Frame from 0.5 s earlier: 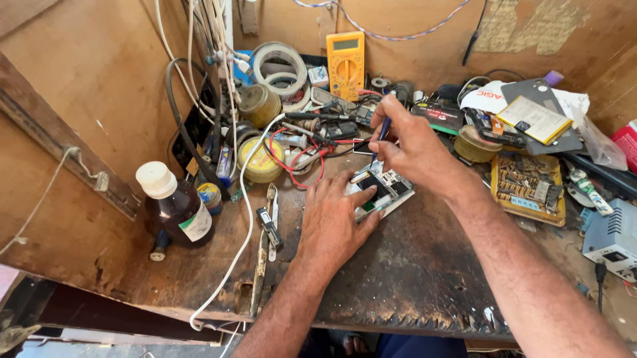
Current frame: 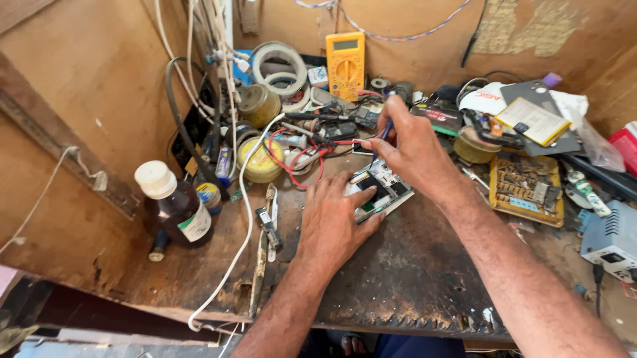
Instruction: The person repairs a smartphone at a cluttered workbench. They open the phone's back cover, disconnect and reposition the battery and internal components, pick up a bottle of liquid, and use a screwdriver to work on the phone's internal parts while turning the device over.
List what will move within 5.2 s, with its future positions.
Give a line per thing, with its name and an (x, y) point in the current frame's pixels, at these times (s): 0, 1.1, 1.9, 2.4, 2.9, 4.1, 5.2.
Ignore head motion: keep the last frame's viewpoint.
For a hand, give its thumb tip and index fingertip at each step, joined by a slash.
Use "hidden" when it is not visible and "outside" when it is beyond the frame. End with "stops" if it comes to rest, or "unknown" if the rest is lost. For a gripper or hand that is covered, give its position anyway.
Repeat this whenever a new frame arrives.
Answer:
blue screwdriver: (383, 136) (380, 136) (381, 132) (380, 133) (378, 131) (468, 145) (489, 196)
left hand: (377, 219)/(372, 190) (377, 218)/(372, 189) (377, 219)/(373, 190) (375, 216)/(370, 187) (374, 213)/(368, 184) (376, 206)/(370, 178) (376, 205)/(370, 178)
right hand: (367, 143)/(385, 125) (366, 141)/(382, 125) (364, 141)/(381, 126) (370, 137)/(381, 121) (361, 137)/(382, 118) (460, 141)/(472, 135) (491, 201)/(496, 201)

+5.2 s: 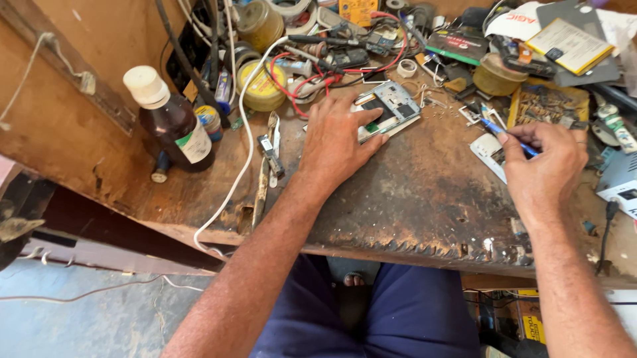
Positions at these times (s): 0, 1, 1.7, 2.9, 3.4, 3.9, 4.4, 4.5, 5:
blue screwdriver: (506, 136) (525, 75) (449, 76) (466, 78) (477, 79) (472, 80) (467, 82) (469, 82) (479, 64)
right hand: (507, 141)/(512, 141) (518, 84)/(529, 77) (451, 62)/(451, 72) (465, 71)/(490, 53) (476, 69)/(496, 53) (472, 69)/(486, 59) (470, 69)/(484, 61) (471, 69)/(485, 60) (471, 68)/(477, 65)

